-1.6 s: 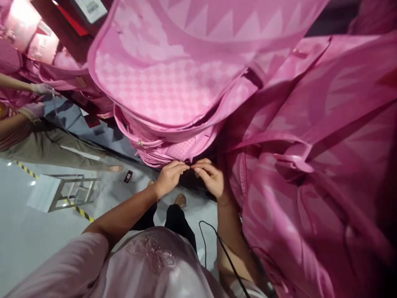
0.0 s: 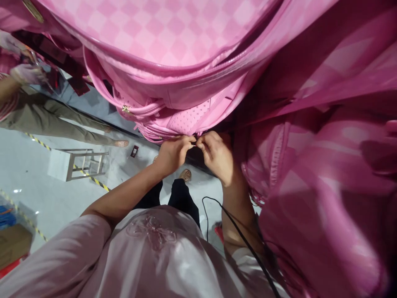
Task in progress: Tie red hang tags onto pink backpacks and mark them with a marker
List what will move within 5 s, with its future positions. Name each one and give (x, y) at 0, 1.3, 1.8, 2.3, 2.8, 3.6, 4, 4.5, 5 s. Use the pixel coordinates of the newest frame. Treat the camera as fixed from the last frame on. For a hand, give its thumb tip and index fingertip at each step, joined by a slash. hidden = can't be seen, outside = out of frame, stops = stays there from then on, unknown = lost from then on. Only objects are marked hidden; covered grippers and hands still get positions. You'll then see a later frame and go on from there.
left hand: (189, 144)/(193, 145) (194, 147)/(197, 141) (188, 147)/(193, 140) (188, 148)/(191, 142) (188, 148)/(190, 142) (193, 148)/(197, 145) (197, 151)/(200, 148) (152, 141)/(147, 131) (160, 143)/(160, 136)
right hand: (199, 143)/(197, 147) (201, 144)/(201, 139) (199, 143)/(198, 136) (196, 144)/(199, 136) (194, 144)/(201, 137) (194, 144)/(210, 139) (194, 147)/(211, 142) (144, 145)/(145, 119) (157, 101)/(160, 85)

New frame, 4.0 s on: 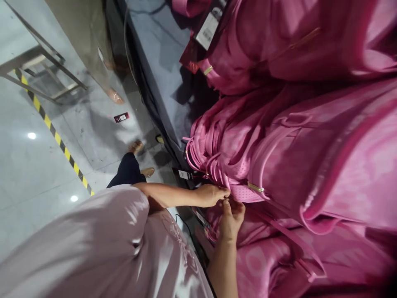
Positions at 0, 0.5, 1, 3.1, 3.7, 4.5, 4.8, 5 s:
left hand: (223, 199)/(226, 199) (206, 171)/(208, 159) (229, 193)/(234, 190) (225, 155)/(222, 137) unknown
right hand: (226, 198)/(233, 200) (235, 199)/(262, 197) (286, 205)/(303, 209) (312, 231)/(329, 227) outside unknown

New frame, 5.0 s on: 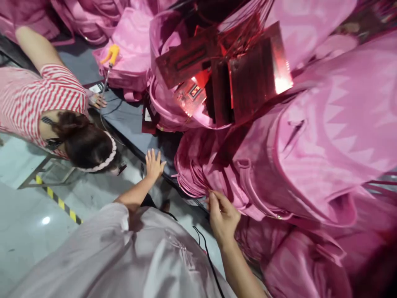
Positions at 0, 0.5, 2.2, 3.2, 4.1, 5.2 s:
black barcode hang tag with red back: hidden hidden (149, 182) (194, 220) (201, 202) (206, 237)
shiny dark red foil hang tag: hidden hidden hidden hidden (237, 152) (222, 172)
thin red tag string: hidden hidden (162, 186) hidden hidden (213, 217)
left hand: (163, 164)/(158, 154) (167, 161)/(169, 157) (148, 184)/(147, 182) (188, 223)/(192, 216) (199, 220)/(203, 215) (219, 171)/(214, 166)
right hand: (211, 195)/(208, 192) (208, 194)/(204, 194) (163, 193)/(162, 193) (199, 237)/(191, 228) (202, 213)/(196, 216) (224, 219)/(217, 213)

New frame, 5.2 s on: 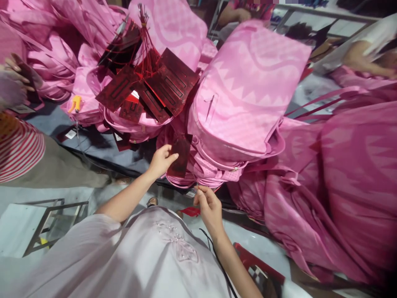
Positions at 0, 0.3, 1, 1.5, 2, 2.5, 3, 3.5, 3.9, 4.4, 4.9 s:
black barcode hang tag with red back: (191, 212) (192, 207) (186, 216) (179, 223) (167, 223) hidden hidden hidden hidden (182, 161) hidden
shiny dark red foil hang tag: (180, 155) (174, 174) (172, 198) (171, 198) (154, 182) (139, 166) hidden hidden hidden (182, 176) hidden
thin red tag string: (191, 193) (190, 193) (181, 197) (176, 198) hidden hidden hidden hidden hidden (188, 144) hidden
left hand: (179, 155)/(176, 153) (177, 175)/(171, 167) (172, 186)/(176, 179) (173, 202)/(178, 197) (169, 199)/(171, 200) (163, 180)/(166, 183) (168, 178)/(170, 180) (181, 141)/(184, 142) (188, 143)/(193, 144) (180, 153)/(181, 143) (184, 145)/(188, 147)
right hand: (198, 190)/(195, 189) (194, 183)/(191, 177) (183, 192)/(182, 197) (175, 198)/(181, 197) (166, 202)/(170, 191) (165, 185)/(166, 174) (167, 181)/(167, 189) (190, 147)/(195, 140) (195, 146)/(194, 144) (196, 141)/(199, 142) (195, 146)/(185, 141)

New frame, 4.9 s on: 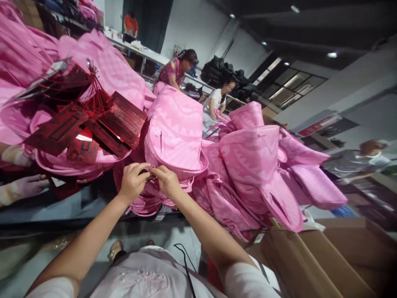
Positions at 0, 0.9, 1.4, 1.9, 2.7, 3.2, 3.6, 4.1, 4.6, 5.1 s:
black barcode hang tag with red back: hidden hidden (143, 178) (145, 181) (143, 181) (146, 187) (145, 185) (141, 193) (139, 204) (148, 199)
shiny dark red foil hang tag: hidden hidden hidden hidden hidden (145, 197) (143, 201) (139, 205) (140, 218) (147, 209)
thin red tag string: hidden hidden (152, 174) (154, 177) (156, 174) hidden hidden hidden (154, 214) (159, 223)
left hand: (148, 174)/(152, 175) (148, 175)/(151, 175) (140, 174)/(144, 170) (145, 176)/(145, 175) (146, 179)/(146, 166) (148, 177)/(147, 175) (149, 181)/(151, 176) (142, 184)/(142, 178) (139, 192)/(139, 181) (145, 198)/(146, 191)
right hand: (157, 173)/(148, 170) (156, 175)/(148, 177) (158, 173)/(152, 174) (162, 174)/(159, 175) (165, 173)/(159, 173) (161, 179)/(159, 170) (147, 188)/(141, 186) (152, 208)/(145, 212) (163, 198)/(160, 197) (156, 202)/(155, 202)

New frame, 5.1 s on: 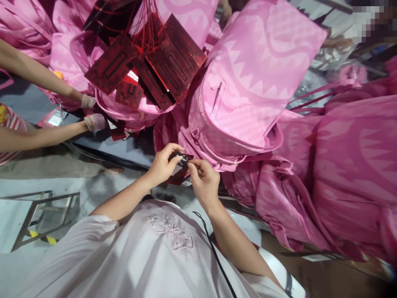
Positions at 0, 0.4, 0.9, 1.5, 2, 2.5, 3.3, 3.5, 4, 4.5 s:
black barcode hang tag with red back: (182, 159) (189, 161) (189, 162) (190, 164) (191, 168) (191, 175) hidden hidden hidden (180, 150)
shiny dark red foil hang tag: (180, 168) hidden hidden hidden hidden hidden hidden hidden hidden (173, 151)
thin red tag string: (189, 184) (192, 192) (195, 201) hidden hidden (199, 207) (181, 175) (183, 169) (188, 154) (192, 139)
left hand: (180, 157)/(183, 151) (186, 160)/(190, 159) (185, 165)/(195, 164) (184, 166)/(189, 161) (186, 168)/(193, 166) (185, 167)/(189, 163) (186, 159)/(182, 159) (182, 144)/(182, 145) (189, 137)/(193, 137) (184, 137)/(183, 138)
right hand: (191, 164)/(189, 164) (192, 164)/(190, 165) (192, 164)/(190, 168) (191, 168)/(189, 169) (194, 170)/(190, 171) (197, 170)/(200, 172) (181, 171)/(182, 173) (199, 154)/(201, 145) (196, 140)/(197, 133) (209, 136)/(210, 136)

